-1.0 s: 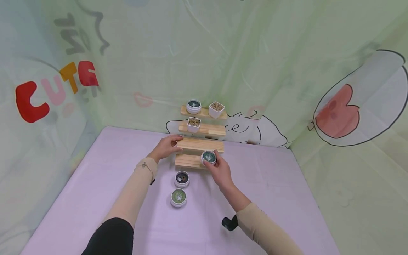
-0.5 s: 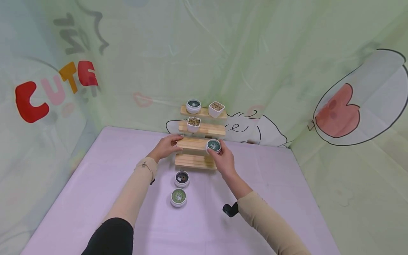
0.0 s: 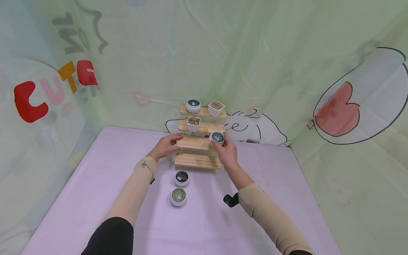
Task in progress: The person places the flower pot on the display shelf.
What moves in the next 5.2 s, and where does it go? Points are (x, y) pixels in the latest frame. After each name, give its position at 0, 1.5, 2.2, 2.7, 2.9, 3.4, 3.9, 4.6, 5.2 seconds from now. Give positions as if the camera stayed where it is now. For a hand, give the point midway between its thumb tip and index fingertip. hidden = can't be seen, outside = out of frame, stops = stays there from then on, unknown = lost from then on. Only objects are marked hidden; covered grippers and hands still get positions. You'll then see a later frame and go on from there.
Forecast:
round white pot with teal top: (217, 138) (215, 126) stops
right hand: (228, 135) (227, 122) (228, 122) (232, 132) (230, 138) (219, 153) (202, 173) (194, 188) (190, 190)

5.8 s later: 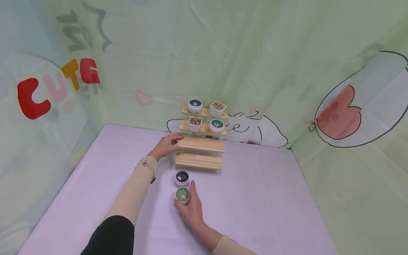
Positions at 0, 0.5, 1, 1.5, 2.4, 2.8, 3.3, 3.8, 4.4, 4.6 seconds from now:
round white pot with green top: (183, 196) (187, 186) (189, 175) (195, 159) (195, 148) (194, 145) (193, 142) (192, 141) stops
right hand: (194, 189) (197, 181) (200, 170) (205, 154) (206, 143) (205, 141) (203, 139) stops

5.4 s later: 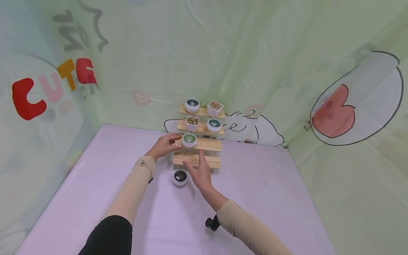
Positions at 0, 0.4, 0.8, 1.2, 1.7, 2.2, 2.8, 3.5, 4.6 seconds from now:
round white pot with black top: (180, 177) (180, 177) (180, 177) (180, 177) (180, 177) (180, 177) (180, 177) (181, 179) (190, 177)
right hand: (203, 154) (199, 165) (197, 173) (196, 176) (193, 176) (193, 174) (191, 174) (190, 176) (199, 174)

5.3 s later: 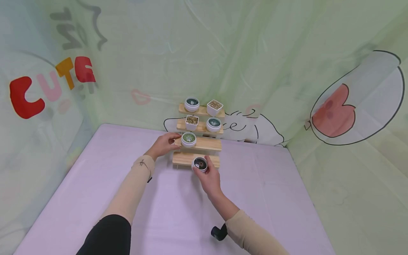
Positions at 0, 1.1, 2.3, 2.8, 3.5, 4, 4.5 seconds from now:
round white pot with black top: (200, 164) (214, 150) (214, 143) stops
right hand: (210, 161) (224, 146) (224, 140) stops

